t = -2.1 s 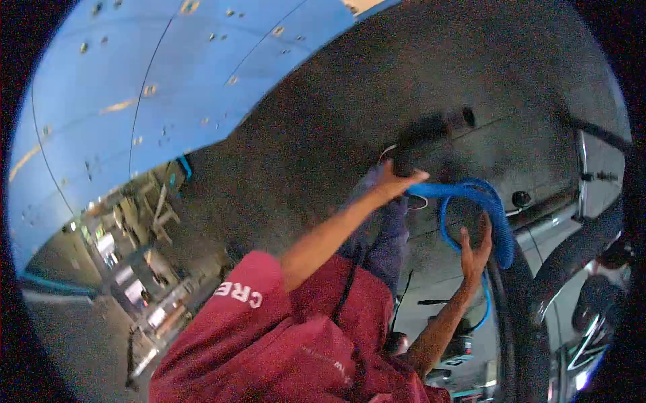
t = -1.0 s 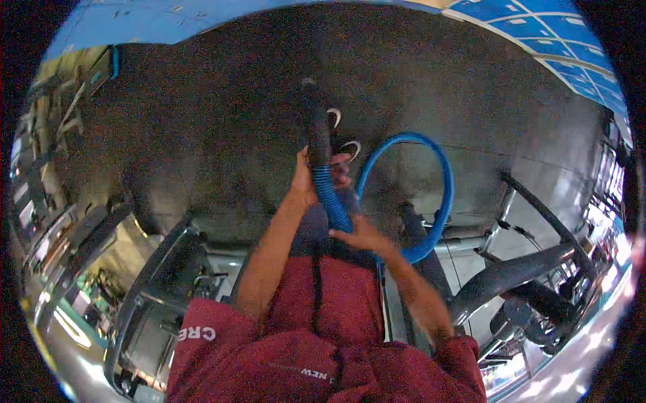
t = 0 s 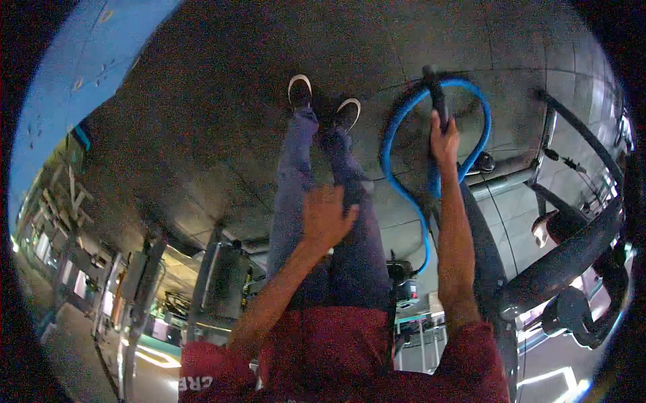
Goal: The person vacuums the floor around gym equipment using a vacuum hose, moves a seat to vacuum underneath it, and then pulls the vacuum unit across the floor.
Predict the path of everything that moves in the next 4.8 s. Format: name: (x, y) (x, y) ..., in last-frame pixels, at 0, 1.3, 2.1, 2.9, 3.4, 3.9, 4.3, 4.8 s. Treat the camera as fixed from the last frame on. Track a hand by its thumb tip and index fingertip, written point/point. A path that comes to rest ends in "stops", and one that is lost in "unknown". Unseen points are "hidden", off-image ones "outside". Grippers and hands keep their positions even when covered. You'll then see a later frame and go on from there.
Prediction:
blue vacuum hose with black nozzle: (404, 109) (425, 115) (381, 101) (308, 131) (298, 172) (255, 169) (226, 185) (230, 176)
left hand: (355, 210)/(339, 188) (341, 219)/(318, 189) (319, 191)/(307, 181) (308, 188)/(300, 181) (296, 188)/(290, 181) (276, 190)/(272, 185) (251, 189)/(245, 184) (235, 193)/(233, 190)
right hand: (431, 115)/(447, 117) (402, 43)/(409, 39) (336, 55)/(340, 40) (241, 125)/(235, 111) (248, 145)/(237, 134) (205, 167)/(194, 160) (206, 188)/(197, 179) (189, 181)/(179, 175)

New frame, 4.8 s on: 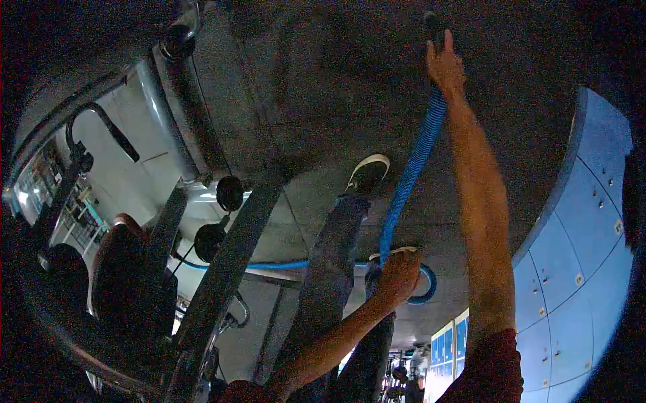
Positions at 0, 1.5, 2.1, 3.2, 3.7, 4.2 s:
blue vacuum hose with black nozzle: (409, 181) (527, 263) (538, 250) (503, 280) (530, 232) (288, 189)
left hand: (417, 272)/(416, 255) (456, 259)/(457, 239) (447, 269)/(443, 254) (410, 287)/(410, 278) (414, 300)/(408, 289) (421, 335)/(419, 323)
right hand: (426, 42)/(447, 30) (550, 156)/(558, 149) (569, 152)/(575, 145) (500, 242)/(504, 235) (497, 221)/(495, 219) (518, 202)/(521, 197)

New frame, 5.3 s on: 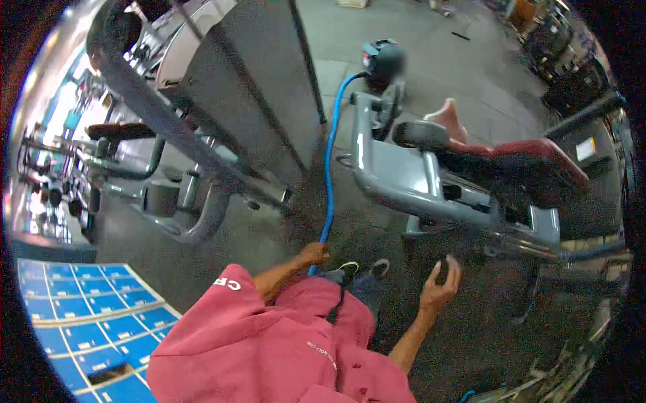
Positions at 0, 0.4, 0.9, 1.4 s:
left hand: (328, 258)/(324, 253) (312, 248)/(307, 244) (310, 170)/(307, 168) (346, 99)/(344, 103)
right hand: (439, 264)/(449, 257) (421, 192)/(429, 188) (391, 183)/(396, 189) (394, 174)/(404, 185)

